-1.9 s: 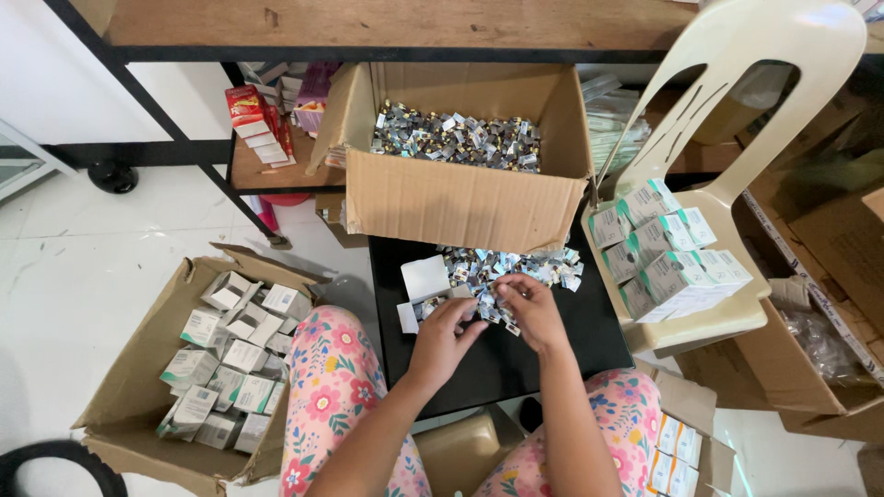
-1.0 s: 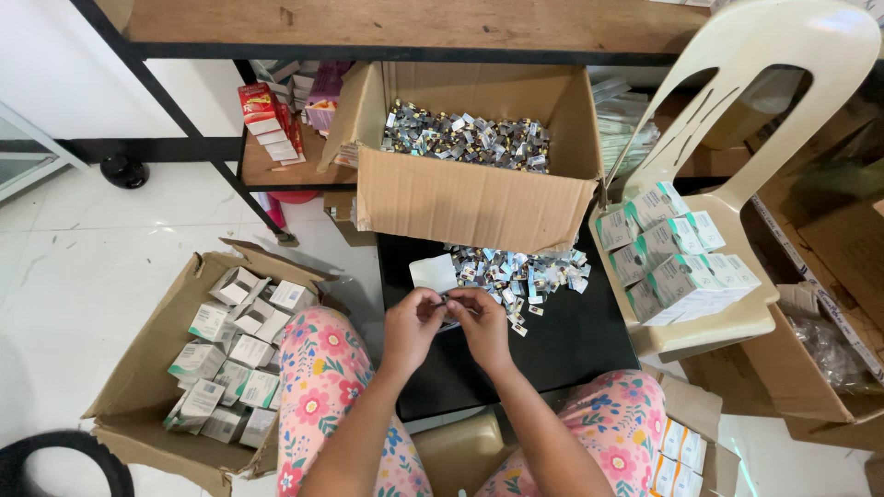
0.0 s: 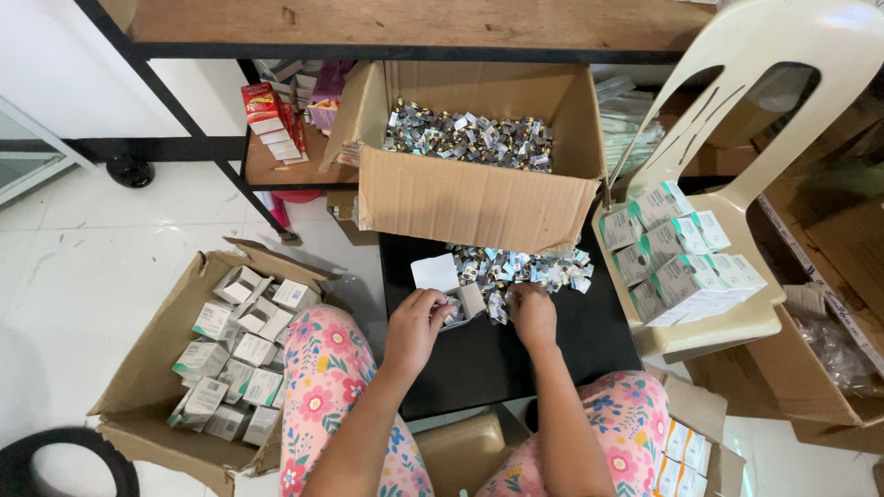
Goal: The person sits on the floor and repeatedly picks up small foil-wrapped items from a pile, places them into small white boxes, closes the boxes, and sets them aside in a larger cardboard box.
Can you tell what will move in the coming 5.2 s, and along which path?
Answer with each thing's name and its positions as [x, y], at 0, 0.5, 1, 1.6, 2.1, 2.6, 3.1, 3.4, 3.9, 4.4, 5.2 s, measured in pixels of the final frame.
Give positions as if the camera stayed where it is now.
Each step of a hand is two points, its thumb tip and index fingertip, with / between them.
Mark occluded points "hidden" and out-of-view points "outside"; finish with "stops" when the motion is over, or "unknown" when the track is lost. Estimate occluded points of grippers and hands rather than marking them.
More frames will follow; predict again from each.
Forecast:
small foil packet: hidden hidden hidden [500, 317] [508, 322] [422, 290] [445, 288] hidden hidden hidden hidden
small foil packet: hidden hidden hidden hidden hidden hidden hidden hidden [521, 307] [499, 287] hidden
left hand: [454, 308]/[441, 304] [461, 309]/[457, 293] [502, 339]/[509, 317] [500, 342]/[503, 336] [507, 332]/[504, 324] [426, 289]/[420, 282] [443, 298]/[437, 288] [446, 310]/[446, 290] [495, 341]/[500, 323] [499, 352]/[499, 347] [495, 345]/[496, 335]
right hand: [510, 297]/[512, 289] [490, 289]/[486, 280] [526, 317]/[527, 311] [511, 311]/[515, 298] [523, 295]/[524, 294] [452, 313]/[449, 307] [463, 297]/[466, 288] [528, 281]/[529, 274] [523, 313]/[523, 303] [503, 293]/[507, 286] [521, 323]/[528, 320]

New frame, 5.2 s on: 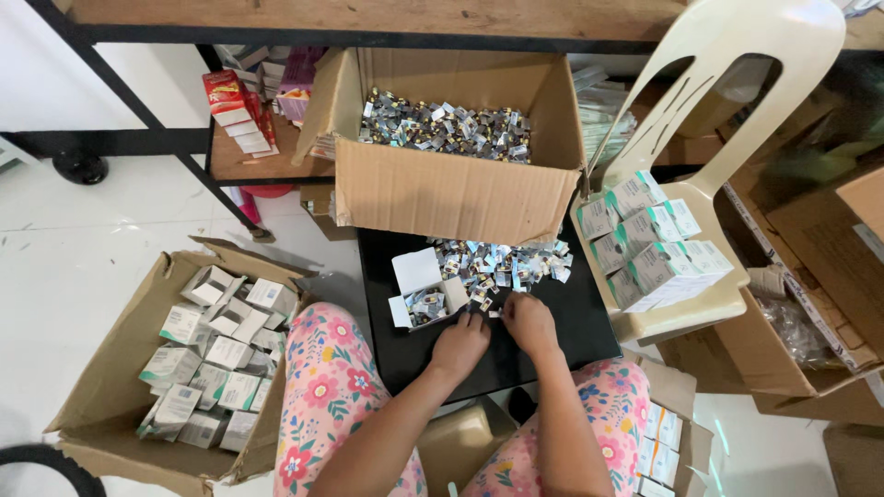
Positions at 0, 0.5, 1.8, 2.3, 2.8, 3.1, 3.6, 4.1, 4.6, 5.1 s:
small foil packet: hidden hidden hidden [516, 309] [519, 301] [517, 300] [464, 291] [445, 291] [438, 295] hidden
left hand: [479, 337]/[480, 328] [419, 300]/[425, 289] [473, 334]/[477, 320] [475, 335]/[476, 325] [475, 332]/[471, 322] [476, 336]/[474, 324] [466, 339]/[469, 332] [426, 298]/[425, 285] [429, 301]/[431, 289] [481, 289]/[483, 271]
right hand: [505, 314]/[511, 311] [490, 307]/[487, 298] [527, 291]/[526, 279] [513, 311]/[520, 297] [517, 302]/[523, 297] [517, 301]/[522, 296] [464, 293]/[471, 284] [447, 301]/[447, 282] [446, 300]/[443, 284] [490, 297]/[490, 272]

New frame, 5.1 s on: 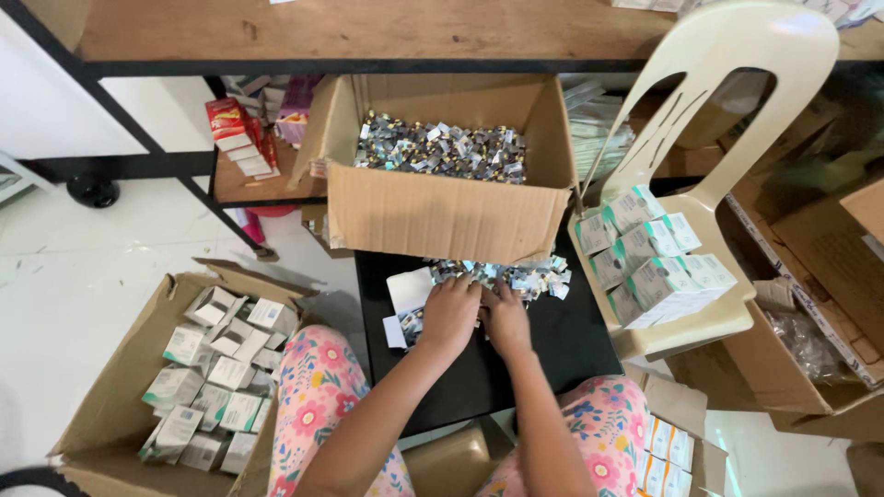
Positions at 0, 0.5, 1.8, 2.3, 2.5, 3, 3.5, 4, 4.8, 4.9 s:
small foil packet: hidden [515, 286] [423, 308] [411, 311] [407, 316] hidden hidden hidden hidden hidden
small foil packet: hidden hidden hidden hidden hidden hidden hidden [486, 282] [418, 303] [412, 305]
small foil packet: hidden hidden hidden hidden hidden hidden hidden [510, 288] [448, 304] [443, 305]
left hand: [473, 303]/[474, 285] [480, 280]/[479, 278] [405, 316]/[401, 311] [413, 318]/[404, 307] [409, 321]/[403, 308] [452, 316]/[455, 309] [477, 272]/[476, 271] [492, 287]/[489, 278] [413, 300]/[417, 304] [405, 301]/[409, 304]
right hand: [483, 311]/[482, 286] [512, 286]/[513, 279] [428, 315]/[426, 297] [424, 314]/[421, 296] [431, 307]/[427, 290] [503, 290]/[499, 276] [496, 289]/[497, 281] [508, 289]/[511, 281] [448, 315]/[443, 297] [445, 313]/[442, 297]

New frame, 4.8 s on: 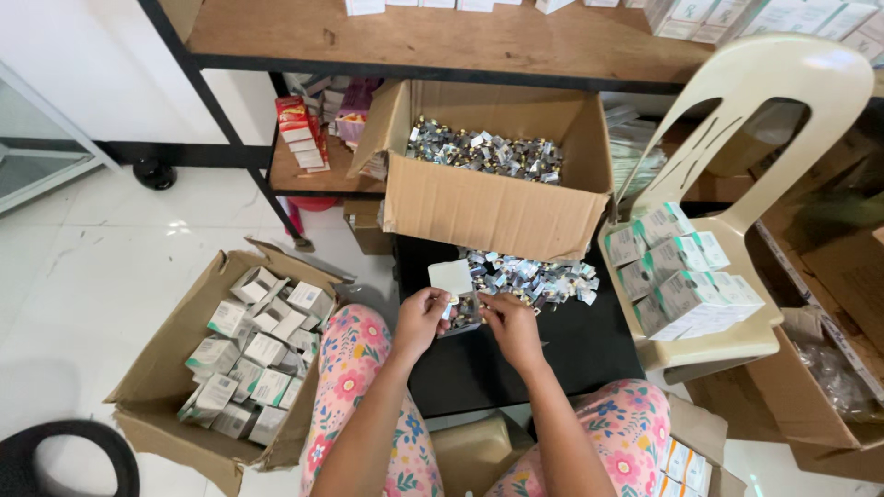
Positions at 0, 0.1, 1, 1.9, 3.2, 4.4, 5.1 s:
small foil packet: [482, 300] [479, 300] [463, 303] [447, 314] hidden hidden hidden
left hand: [447, 296]/[450, 301] [439, 296]/[443, 300] [435, 301]/[440, 300] [443, 302]/[443, 285] [469, 311]/[474, 297] [501, 305]/[499, 294] [524, 296]/[521, 287]
right hand: [482, 310]/[478, 293] [480, 307]/[478, 292] [464, 310]/[467, 296] [446, 319]/[449, 301] [534, 303]/[535, 295] [527, 309]/[528, 298] [531, 303]/[532, 297]

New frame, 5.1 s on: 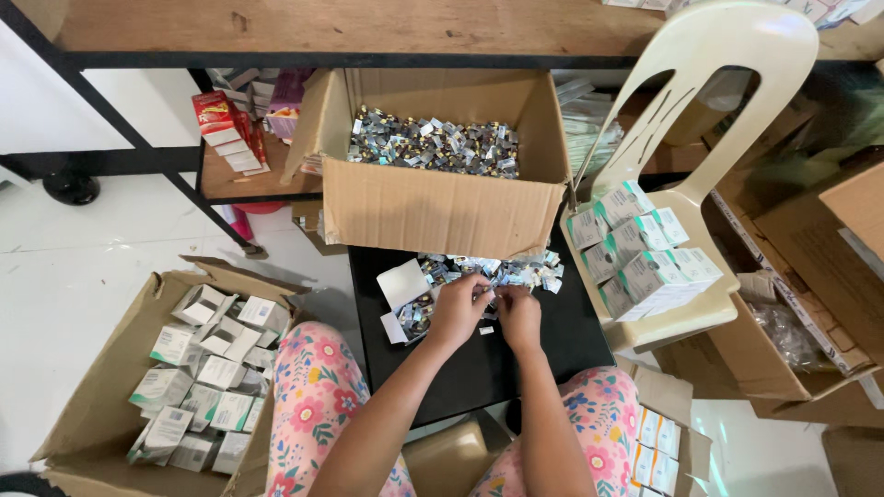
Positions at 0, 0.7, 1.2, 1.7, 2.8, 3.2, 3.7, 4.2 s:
small open white box: [413, 311] [413, 311] [413, 311] [413, 311] [413, 311] [423, 305] [434, 339] [483, 361]
small foil packet: [485, 289] [399, 294] [409, 298] [420, 310] hidden hidden hidden hidden
small foil packet: [501, 294] [442, 296] [424, 309] [429, 310] hidden hidden hidden hidden
left hand: [491, 294]/[487, 284] [408, 298]/[401, 295] [415, 303]/[410, 300] [430, 328]/[423, 307] [413, 314]/[413, 292] [415, 301]/[413, 289] [443, 369]/[442, 372] [471, 345]/[461, 337]
right hand: [501, 297]/[501, 291] [446, 304]/[446, 290] [421, 317]/[423, 303] [431, 311]/[431, 305] [480, 294]/[480, 286] [515, 287]/[518, 279] [493, 326]/[494, 291] [504, 299]/[500, 287]

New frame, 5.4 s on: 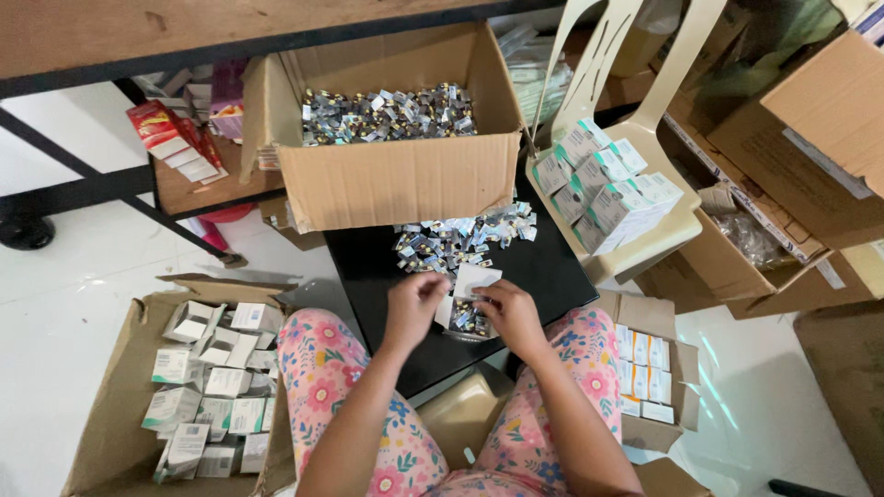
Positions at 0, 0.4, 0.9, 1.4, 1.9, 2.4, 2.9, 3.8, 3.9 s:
small foil packet: [477, 295] [502, 294] hidden hidden hidden hidden hidden hidden hidden
small foil packet: hidden hidden hidden hidden [427, 258] [421, 264] [454, 284] [475, 311] [474, 311]
small foil packet: hidden hidden hidden hidden [494, 245] [503, 251] [480, 289] [499, 288] [497, 291]
left hand: [445, 284]/[444, 280] [463, 315]/[462, 310] [470, 314]/[472, 295] [437, 285]/[436, 278] [426, 259]/[424, 256] [423, 261]/[425, 260] [447, 278]/[447, 275] [475, 310]/[471, 306] [473, 307]/[472, 303]
right hand: [476, 306]/[475, 292] [499, 300]/[498, 289] [515, 278]/[518, 263] [481, 263]/[476, 252] [498, 246]/[493, 241] [505, 252]/[505, 247] [480, 291]/[478, 284] [501, 291]/[502, 284] [498, 293]/[499, 286]

